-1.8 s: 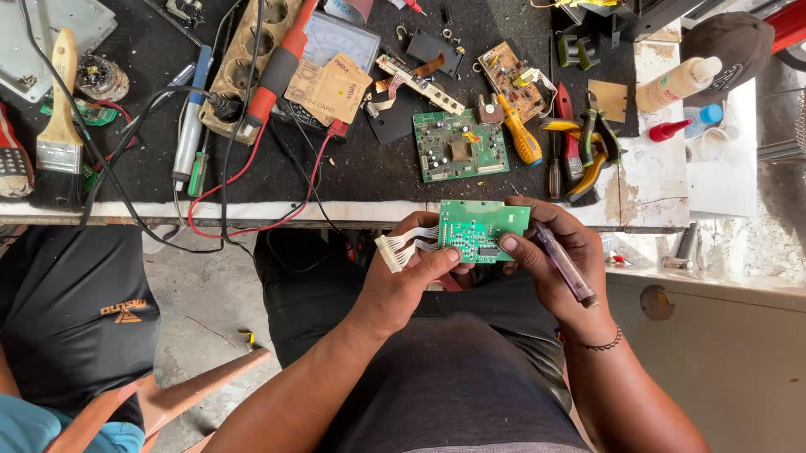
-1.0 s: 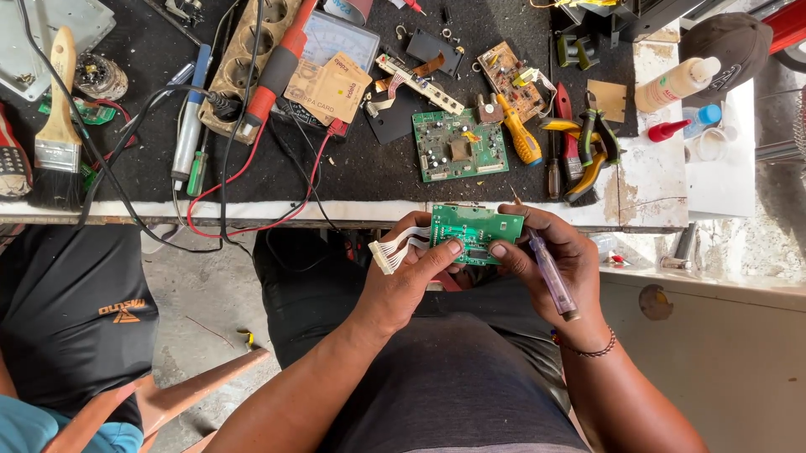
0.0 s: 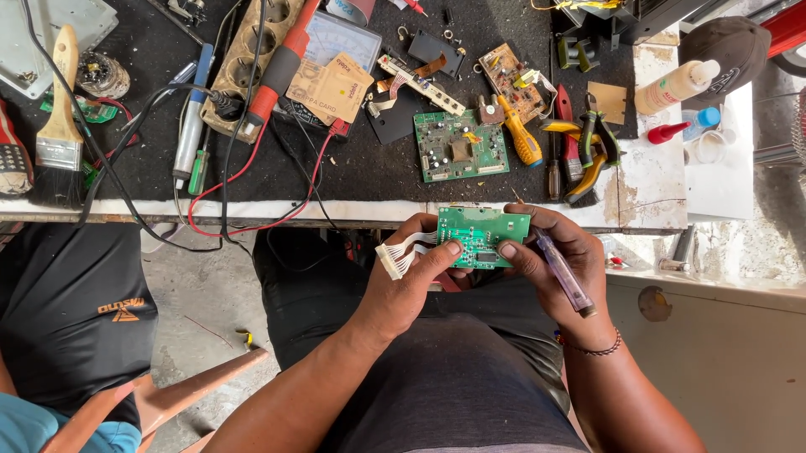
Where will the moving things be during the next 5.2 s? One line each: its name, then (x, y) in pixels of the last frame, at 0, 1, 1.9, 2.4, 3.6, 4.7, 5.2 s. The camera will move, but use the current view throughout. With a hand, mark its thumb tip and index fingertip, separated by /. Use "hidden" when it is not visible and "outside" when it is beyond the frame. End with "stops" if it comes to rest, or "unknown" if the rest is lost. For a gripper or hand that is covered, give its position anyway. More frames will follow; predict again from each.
translucent purple tester screwdriver: (558, 264) (569, 252) (556, 249) (557, 258) (555, 270) (543, 270) (543, 269)
left hand: (456, 252)/(455, 233) (444, 240)/(463, 224) (444, 240)/(464, 222) (437, 233)/(460, 231) (437, 228)/(462, 242) (429, 213)/(456, 238) (452, 229)/(445, 213)
right hand: (504, 246)/(515, 209) (521, 230)/(520, 193) (507, 235)/(506, 198) (505, 239)/(510, 200) (499, 250)/(499, 227) (484, 255)/(481, 241) (484, 249)/(486, 240)

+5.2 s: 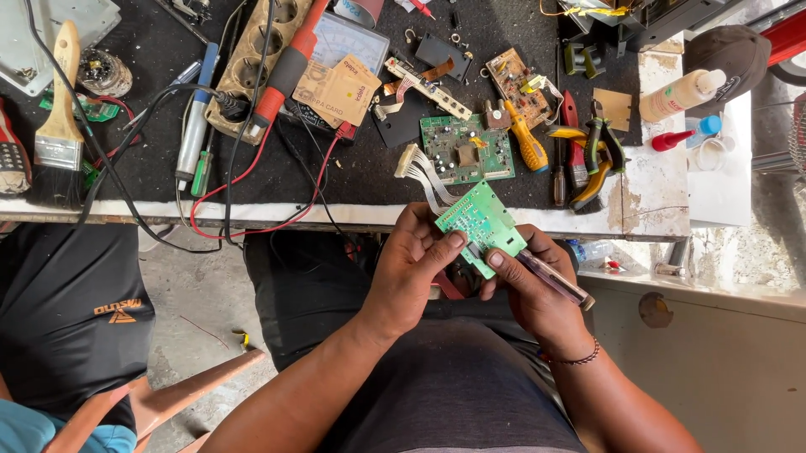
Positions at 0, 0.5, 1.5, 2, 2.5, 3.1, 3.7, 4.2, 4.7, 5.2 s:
small green circuit board with white cable: (480, 230) (456, 248) (461, 263) (466, 260) (473, 280) (469, 274) (470, 273) (473, 277) (474, 279) (470, 290)
translucent purple tester screwdriver: (550, 276) (550, 261) (553, 263) (556, 260) (530, 264) (584, 244) (587, 277) (585, 284) stops
left hand: (460, 235)/(453, 218) (442, 223)/(442, 206) (479, 263)/(462, 222) (478, 289)/(489, 212) (513, 307)/(508, 234) (503, 303)/(487, 220) (488, 294)/(485, 226) (486, 303)/(483, 236) (483, 307)/(483, 243) (475, 319)/(483, 253)
right hand: (491, 254)/(493, 245) (504, 250)/(504, 223) (506, 256)/(507, 216) (513, 241)/(498, 225) (486, 250)/(473, 244) (544, 236)/(551, 196) (517, 269)/(525, 252) (512, 272)/(525, 257) (508, 272)/(518, 258) (504, 287)/(515, 275)

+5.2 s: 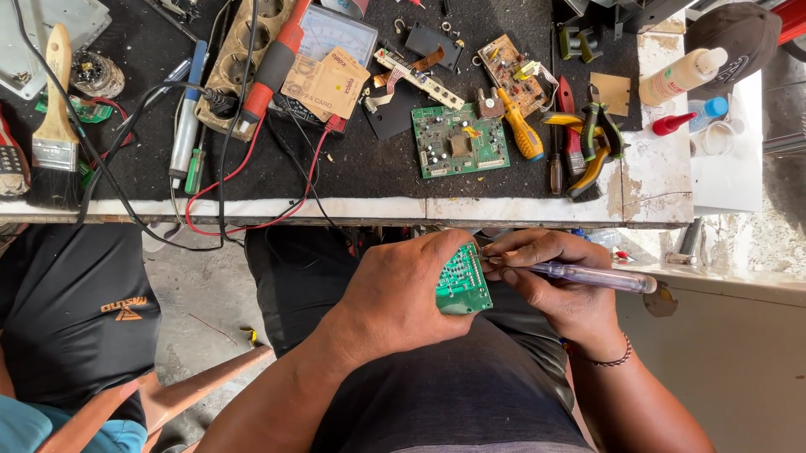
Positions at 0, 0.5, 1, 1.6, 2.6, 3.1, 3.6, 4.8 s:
left hand: (466, 309)/(473, 242) (467, 315)/(482, 245) (463, 317)/(477, 248) (460, 317)/(477, 254) (459, 319)/(475, 254) (461, 318)/(478, 252) (461, 319)/(477, 255) (456, 319)/(471, 259)
right hand: (495, 276)/(505, 263) (518, 274)/(526, 259) (513, 280)/(523, 269) (512, 282)/(521, 269) (508, 285)/(520, 277) (519, 281)/(529, 270) (516, 284)/(527, 273) (511, 282)/(521, 270)

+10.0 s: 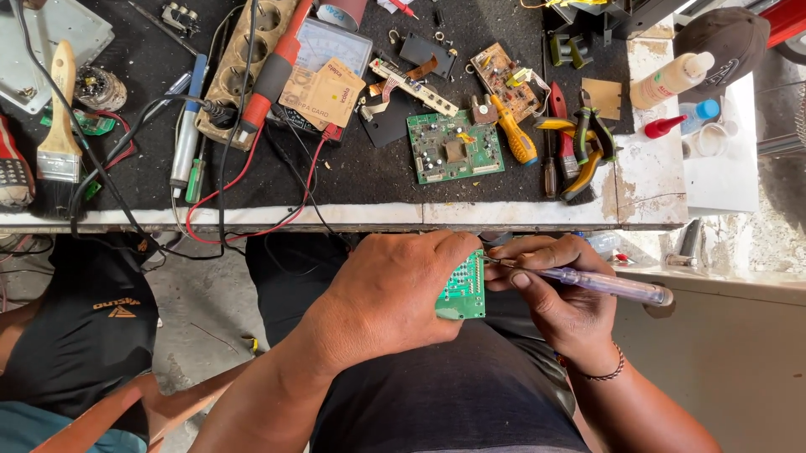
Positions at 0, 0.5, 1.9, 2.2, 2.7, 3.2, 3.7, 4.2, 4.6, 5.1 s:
small green circuit board with white cable: (461, 286) (462, 289) (467, 251) (467, 252) (473, 253) (477, 252) (473, 267) (466, 283) stops
translucent purple tester screwdriver: (588, 279) (579, 272) (583, 282) (539, 298) (529, 300) (532, 300) (579, 301) (574, 306) (565, 312) (561, 318)
left hand: (447, 309)/(469, 253) (452, 312)/(474, 257) (469, 263)/(470, 218) (472, 264)/(466, 206) (480, 265)/(476, 211) (483, 268)/(484, 212) (462, 272)/(475, 233) (481, 267)/(483, 244) (480, 271)/(481, 243) (479, 273)/(478, 249)
right hand: (514, 277)/(525, 267) (511, 275)/(521, 262) (549, 245)/(523, 221) (494, 279)/(491, 252) (488, 283)/(481, 253) (492, 283)/(484, 252) (517, 282)/(525, 259) (508, 289)/(508, 272) (505, 289)/(503, 271) (504, 288)/(499, 275)

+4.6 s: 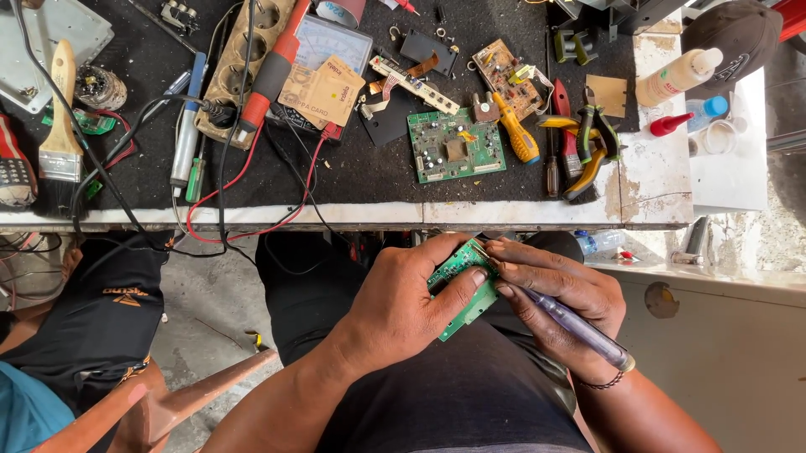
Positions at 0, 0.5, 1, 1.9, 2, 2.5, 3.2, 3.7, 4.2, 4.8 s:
small green circuit board with white cable: (465, 287) (463, 289) (470, 292) (454, 315) (454, 315) (450, 320) (449, 328) (447, 331) (447, 327) (447, 319)
translucent purple tester screwdriver: (564, 316) (559, 322) (584, 296) (598, 286) (598, 286) (592, 286) (600, 291) (599, 295) (598, 289) (602, 288)
left hand: (478, 273)/(480, 244) (478, 276)/(477, 250) (481, 280)/(477, 256) (478, 307)/(463, 307) (477, 308)/(461, 310) (476, 312)/(482, 298) (472, 322)/(472, 321) (467, 326)/(481, 319) (471, 322)/(480, 317) (470, 314)/(485, 296)
right hand: (503, 291)/(502, 274) (503, 291)/(497, 278) (516, 283)/(517, 262) (532, 287)/(528, 279) (531, 289)/(531, 280) (514, 295)/(515, 288) (529, 300)/(528, 298) (526, 305)/(526, 300) (529, 299)/(525, 296) (533, 298)/(535, 291)

